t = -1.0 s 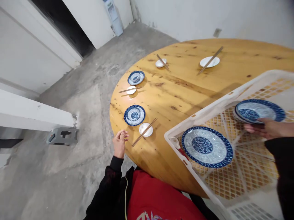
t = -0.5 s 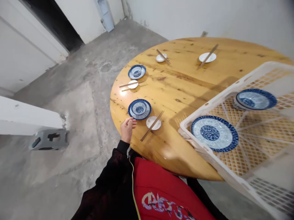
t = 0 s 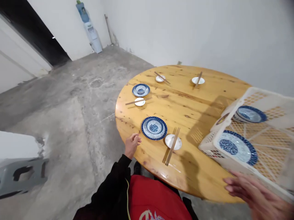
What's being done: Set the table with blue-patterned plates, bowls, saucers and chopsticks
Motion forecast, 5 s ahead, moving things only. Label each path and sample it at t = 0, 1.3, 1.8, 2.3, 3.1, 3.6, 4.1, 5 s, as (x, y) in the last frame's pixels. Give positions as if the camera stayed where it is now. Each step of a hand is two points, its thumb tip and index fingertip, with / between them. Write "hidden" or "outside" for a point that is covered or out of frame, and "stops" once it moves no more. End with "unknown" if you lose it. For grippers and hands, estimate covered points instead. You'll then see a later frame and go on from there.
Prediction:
blue-patterned bowl: (141, 89) hidden (146, 88) (158, 125) (157, 129) (156, 129) (164, 134) (184, 163)
blue-patterned bowl: (154, 127) (154, 127) (154, 127) (154, 127) (155, 128) (154, 125) (162, 129) (181, 155)
blue-patterned plate: (141, 92) (141, 92) (141, 92) (141, 92) (141, 92) hidden hidden (156, 127)
right hand: (238, 177)/(233, 174) (154, 135)/(157, 142) (157, 137)/(158, 143) (165, 127)/(165, 131) (160, 131)/(165, 133) (157, 129)/(157, 134) (163, 132)/(162, 136) (178, 159)/(177, 163)

